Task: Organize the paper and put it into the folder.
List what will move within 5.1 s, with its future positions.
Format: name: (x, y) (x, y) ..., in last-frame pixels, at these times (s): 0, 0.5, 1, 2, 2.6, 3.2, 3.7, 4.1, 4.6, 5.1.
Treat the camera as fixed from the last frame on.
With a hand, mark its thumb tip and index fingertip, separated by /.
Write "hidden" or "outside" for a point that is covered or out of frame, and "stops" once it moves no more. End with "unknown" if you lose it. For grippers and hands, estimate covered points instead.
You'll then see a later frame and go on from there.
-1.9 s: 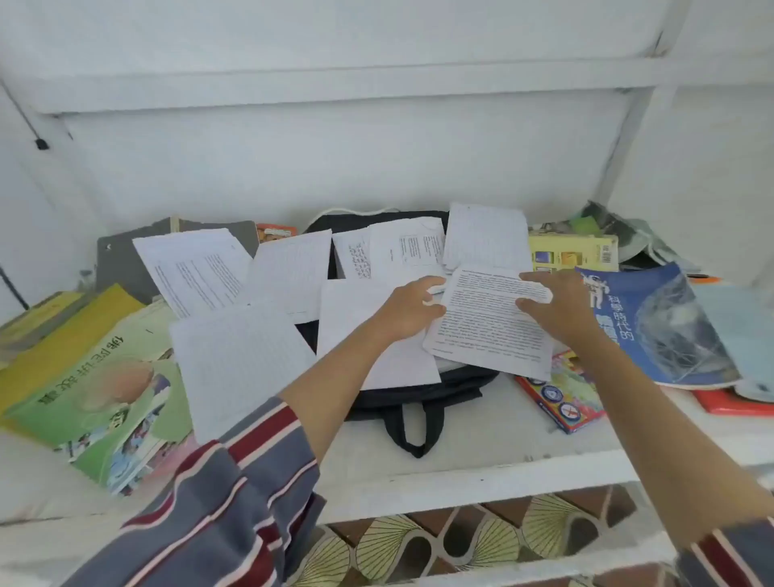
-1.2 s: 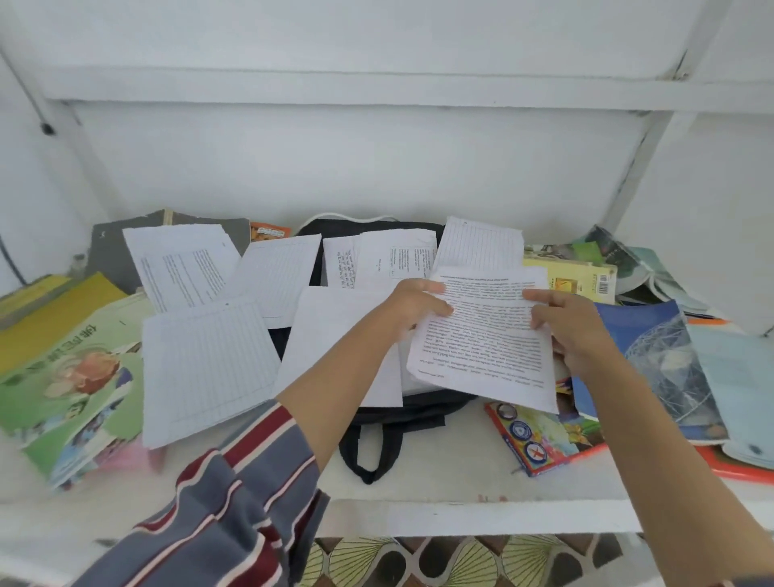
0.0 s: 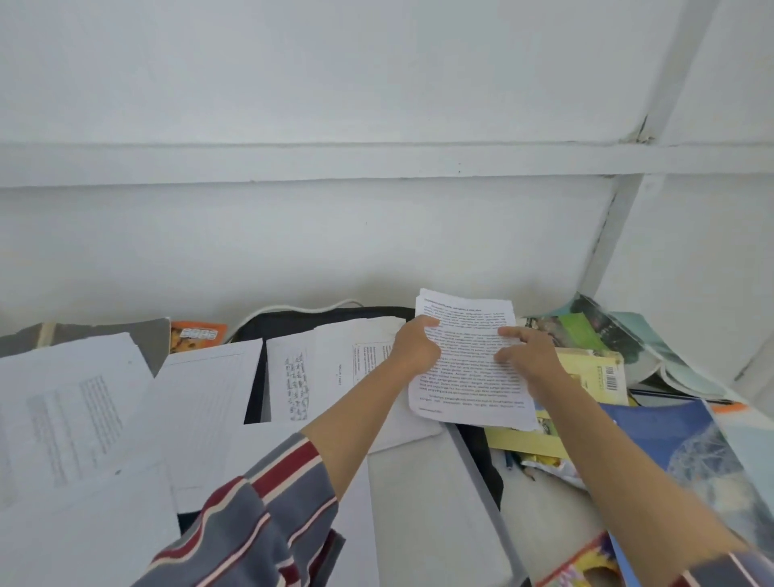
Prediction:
stack of printed white papers: (472, 361) (422, 370) (310, 531) (363, 406) (368, 385) (358, 400) (357, 383) (266, 413) outside outside
left hand: (432, 350)/(434, 320) (378, 363)/(391, 329) (258, 533)/(267, 490) (324, 419)/(316, 373) (331, 385)/(306, 356) (322, 385)/(285, 354) (313, 360)/(314, 325) (224, 399)/(223, 356) outside/(19, 549) outside/(30, 535)
right hand: (497, 361)/(497, 334) (459, 366)/(453, 329) (345, 524)/(346, 462) (404, 397)/(403, 350) (400, 371)/(396, 338) (372, 380)/(375, 340) (374, 368)/(373, 334) (300, 385)/(290, 349) (139, 551)/(122, 506) (142, 558)/(131, 504)

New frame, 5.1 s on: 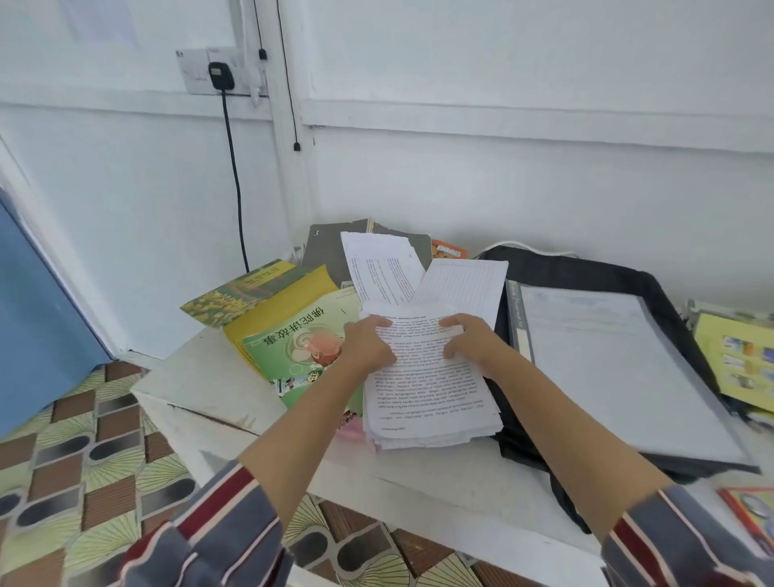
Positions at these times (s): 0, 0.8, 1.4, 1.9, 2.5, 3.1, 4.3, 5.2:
stack of printed white papers: (426, 378) (465, 303) (454, 255) (396, 281) (401, 261) (567, 234) (617, 293) outside
left hand: (389, 357)/(390, 322) (448, 293)/(454, 273) (430, 254)/(430, 230) (369, 276)/(368, 256) (380, 250)/(389, 221) (526, 234)/(552, 203) (574, 317)/(599, 291) (723, 392)/(660, 345)
right hand: (448, 355)/(436, 327) (495, 293)/(490, 271) (478, 243)/(469, 214) (414, 267)/(401, 251) (418, 256)/(423, 230) (586, 245)/(597, 215) (635, 322)/(643, 290) outside

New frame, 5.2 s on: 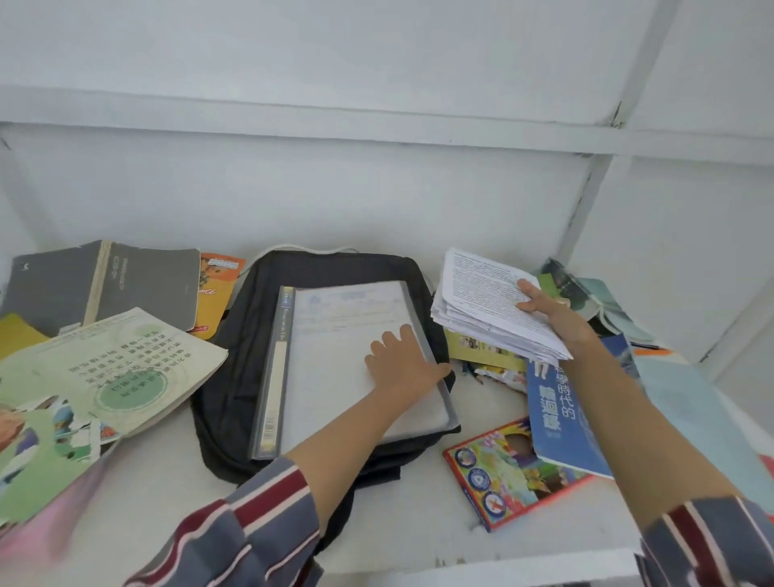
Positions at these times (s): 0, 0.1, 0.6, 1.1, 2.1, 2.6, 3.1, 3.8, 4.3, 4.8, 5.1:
stack of printed white papers: (496, 305) (496, 306) (443, 279) (309, 308) (304, 345) (306, 347) (293, 332) (256, 349) (219, 361) (173, 370) (169, 361)
translucent plastic folder: (351, 363) (350, 364) (336, 363) (269, 368) (251, 383) (250, 383) (248, 382) (250, 377) (272, 372) (256, 371) (248, 371)
left hand: (447, 360)/(405, 327) (443, 360)/(407, 328) (238, 287)/(260, 241) (41, 339)/(74, 328) (204, 387)/(194, 331) (188, 376)/(207, 363) (174, 374)/(200, 339) (190, 362)/(200, 329) (91, 356)/(68, 339) (85, 371)/(99, 339) (81, 367)/(103, 334)
right hand: (516, 305)/(513, 282) (517, 306)/(512, 283) (464, 279)/(458, 251) (325, 305)/(321, 277) (318, 349)/(316, 318) (319, 349)/(318, 317) (308, 334)/(303, 299) (272, 347)/(270, 315) (255, 346)/(262, 320) (213, 365)/(223, 324) (213, 361)/(219, 332)

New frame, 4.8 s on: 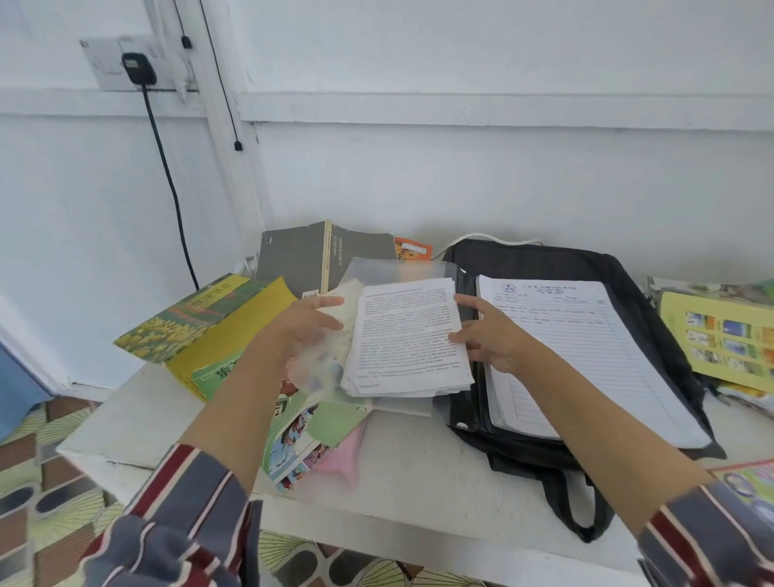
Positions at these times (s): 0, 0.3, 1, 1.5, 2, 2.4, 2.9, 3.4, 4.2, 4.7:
stack of printed white papers: (408, 339) (405, 330) (381, 330) (371, 330) (369, 330) (370, 321) (522, 321) (606, 362) (599, 364) (617, 369)
translucent plastic folder: (474, 351) (472, 350) (470, 350) (470, 349) (469, 349) (474, 348) (563, 365) (581, 356) (574, 356) (585, 358)
left hand: (340, 330)/(345, 304) (340, 326)/(351, 300) (344, 326)/(348, 294) (343, 322)/(348, 291) (342, 322)/(347, 290) (346, 317)/(355, 273) (541, 242)/(530, 163) (587, 319)/(567, 293) (519, 350)/(517, 312) (523, 353)/(523, 307)
right hand: (448, 340)/(448, 303) (448, 336)/(445, 310) (432, 331)/(422, 321) (438, 329)/(430, 320) (438, 333)/(430, 318) (437, 317)/(456, 288) (542, 190)/(508, 246) (631, 356)/(623, 352) (639, 365)/(622, 334) (661, 377)/(640, 330)

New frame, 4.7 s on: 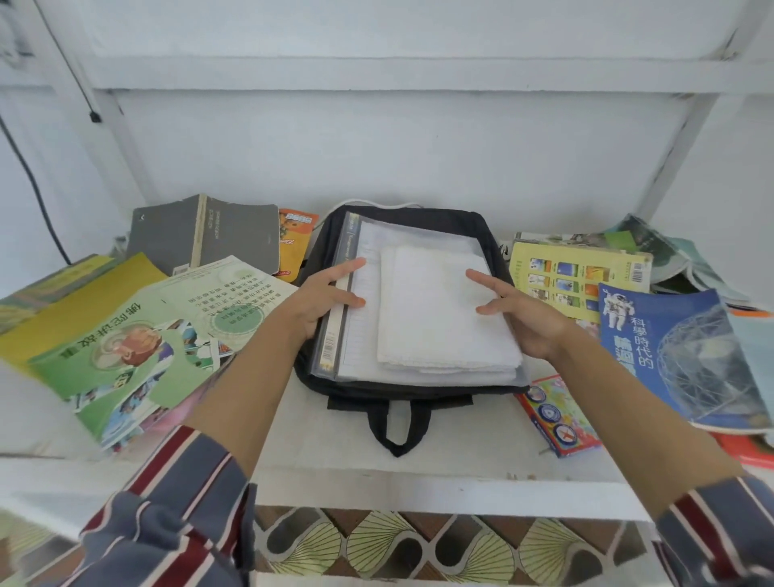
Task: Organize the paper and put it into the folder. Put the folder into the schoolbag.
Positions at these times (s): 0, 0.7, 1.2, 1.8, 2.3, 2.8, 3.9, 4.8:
stack of printed white papers: (444, 310) (552, 384) (596, 402) (661, 428) (625, 385) (601, 343) (604, 341) (609, 347)
translucent plastic folder: (417, 303) (513, 377) (555, 396) (617, 425) (589, 384) (567, 343) (569, 343) (576, 349)
black backpack: (405, 312) (405, 312) (377, 310) (388, 309) (385, 308) (381, 307) (386, 310) (386, 312)
left hand: (364, 304)/(368, 262) (353, 369)/(371, 319) (371, 354)/(395, 318) (383, 303)/(385, 276) (382, 334)/(407, 279) (381, 285)/(401, 290) (392, 305)/(423, 262) (379, 319)/(410, 291)
right hand: (475, 312)/(461, 273) (583, 387)/(589, 324) unknown

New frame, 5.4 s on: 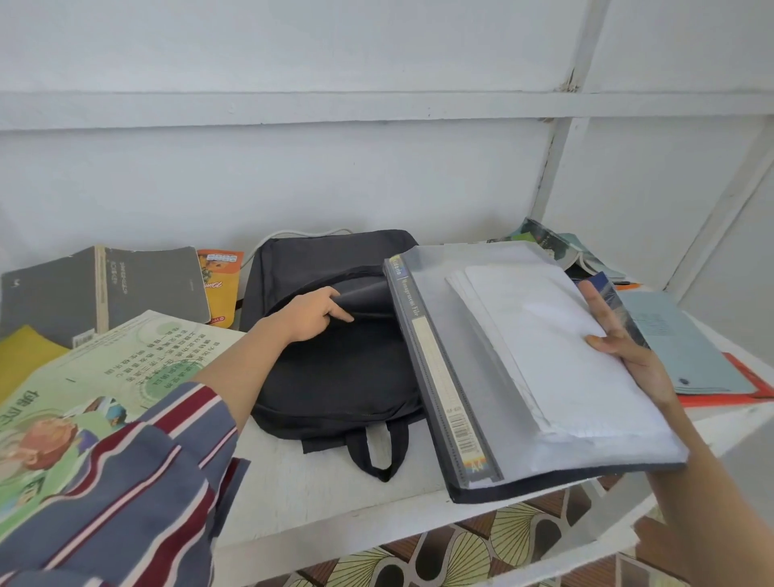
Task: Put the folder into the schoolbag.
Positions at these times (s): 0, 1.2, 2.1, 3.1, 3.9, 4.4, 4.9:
stack of printed white papers: (554, 351) (425, 407) (385, 389) (382, 381) (369, 381) (369, 348) (365, 332)
translucent plastic folder: (526, 361) (395, 429) (360, 394) (357, 387) (349, 388) (350, 360) (346, 346)
black backpack: (339, 339) (340, 311) (349, 318) (349, 319) (354, 321) (352, 334) (350, 334)
left hand: (323, 314)/(350, 317) (333, 299)/(348, 278) (329, 307)/(351, 286) (325, 304)/(353, 291) (319, 298)/(350, 287) stops
right hand: (582, 339)/(582, 284) (450, 388)/(427, 332) (397, 521)/(335, 439) (390, 464)/(361, 414) (396, 454)/(359, 433) (388, 406)/(368, 368) (374, 381)/(361, 351)

